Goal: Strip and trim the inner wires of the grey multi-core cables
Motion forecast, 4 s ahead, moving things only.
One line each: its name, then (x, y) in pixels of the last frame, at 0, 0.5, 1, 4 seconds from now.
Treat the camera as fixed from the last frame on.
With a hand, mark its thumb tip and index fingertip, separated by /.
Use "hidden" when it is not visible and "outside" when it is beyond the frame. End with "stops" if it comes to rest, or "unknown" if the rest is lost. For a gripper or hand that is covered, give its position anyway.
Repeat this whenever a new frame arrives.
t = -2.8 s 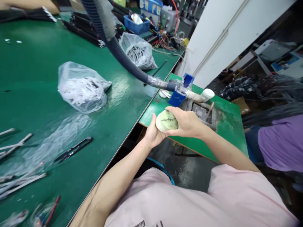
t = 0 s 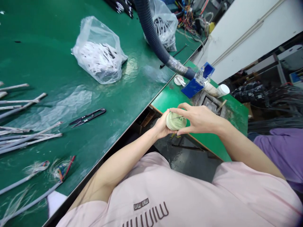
small pale green lidded jar: (176, 121) (176, 131) (177, 136) (189, 100)
left hand: (170, 110)/(180, 115) (173, 119)/(182, 125) (172, 124)/(182, 130) (162, 124)/(166, 126)
right hand: (175, 131)/(170, 110) (178, 142)/(173, 120) (176, 145)/(179, 126) (163, 133)/(161, 131)

